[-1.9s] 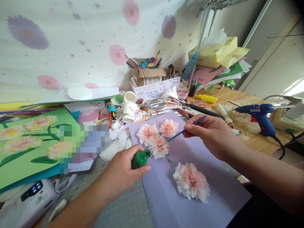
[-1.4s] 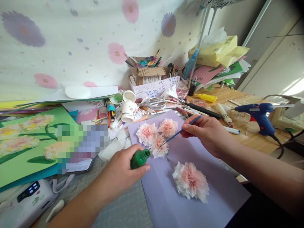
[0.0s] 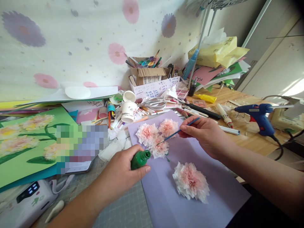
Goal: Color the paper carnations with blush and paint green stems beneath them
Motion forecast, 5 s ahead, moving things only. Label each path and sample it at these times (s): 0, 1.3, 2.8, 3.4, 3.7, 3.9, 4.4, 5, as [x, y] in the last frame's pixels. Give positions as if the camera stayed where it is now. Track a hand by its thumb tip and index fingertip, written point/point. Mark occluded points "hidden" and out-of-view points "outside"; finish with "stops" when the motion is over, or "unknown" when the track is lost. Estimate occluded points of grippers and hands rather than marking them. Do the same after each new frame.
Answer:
thin blue paintbrush: [178, 131] [181, 131] [183, 133] [184, 132] [183, 130] stops
right hand: [179, 126]/[184, 129] [181, 126]/[187, 128] [181, 130]/[188, 130] [183, 127]/[190, 128] [183, 125]/[189, 127] [184, 125]/[189, 127] [182, 125]/[188, 126] [184, 124]/[188, 122]

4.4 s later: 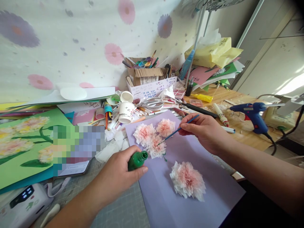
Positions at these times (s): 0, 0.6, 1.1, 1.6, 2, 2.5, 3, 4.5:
thin blue paintbrush: [178, 130] [178, 130] [175, 131] stops
right hand: [178, 125]/[184, 126] [180, 124]/[185, 122] [180, 124]/[183, 115] [177, 125]/[180, 117] [176, 125]/[179, 118] [177, 124]/[181, 116] stops

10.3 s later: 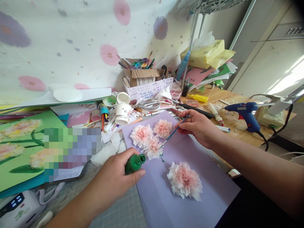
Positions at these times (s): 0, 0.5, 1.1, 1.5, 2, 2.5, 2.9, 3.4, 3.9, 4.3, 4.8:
thin blue paintbrush: [175, 131] [173, 130] [183, 138] [181, 149] [178, 148] [177, 149] [177, 149] [180, 140] [203, 120] [186, 141] [176, 142]
right hand: [177, 126]/[182, 117] [175, 125]/[181, 116] [200, 136]/[209, 139] [196, 153]/[203, 155] [192, 150]/[191, 152] [191, 150]/[189, 153] [190, 151]/[189, 152] [201, 139]/[197, 146] [220, 119]/[208, 120] [191, 135]/[193, 144] [177, 140]/[177, 143]

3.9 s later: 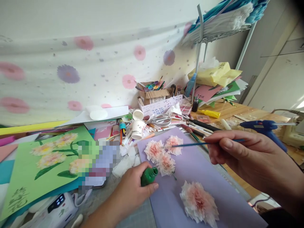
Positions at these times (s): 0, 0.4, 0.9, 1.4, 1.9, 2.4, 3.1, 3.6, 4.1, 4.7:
thin blue paintbrush: [207, 143] [194, 160] [186, 160] [194, 143] [189, 145] [189, 146] [188, 146] [189, 145] stops
right hand: [220, 144]/[211, 143] [197, 156]/[200, 164] [186, 158]/[187, 161] [194, 138]/[199, 142] [190, 139]/[195, 143] [189, 140]/[194, 143] [189, 141]/[194, 143] [190, 140]/[194, 143] [192, 138]/[197, 142] [191, 138]/[196, 141]

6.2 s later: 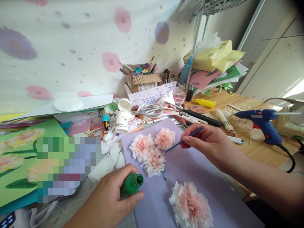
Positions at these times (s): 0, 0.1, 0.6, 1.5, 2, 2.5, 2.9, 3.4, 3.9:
thin blue paintbrush: [181, 142] [180, 142] [181, 142] [182, 142] [185, 140] [188, 142] [185, 142] [188, 141] [188, 142]
right hand: [179, 139]/[185, 140] [179, 140]/[185, 140] [180, 140]/[184, 141] [182, 140]/[185, 141] [185, 137]/[191, 138] [188, 138]/[195, 139] [185, 138]/[191, 140] [187, 139]/[192, 140] [189, 139]/[193, 140]

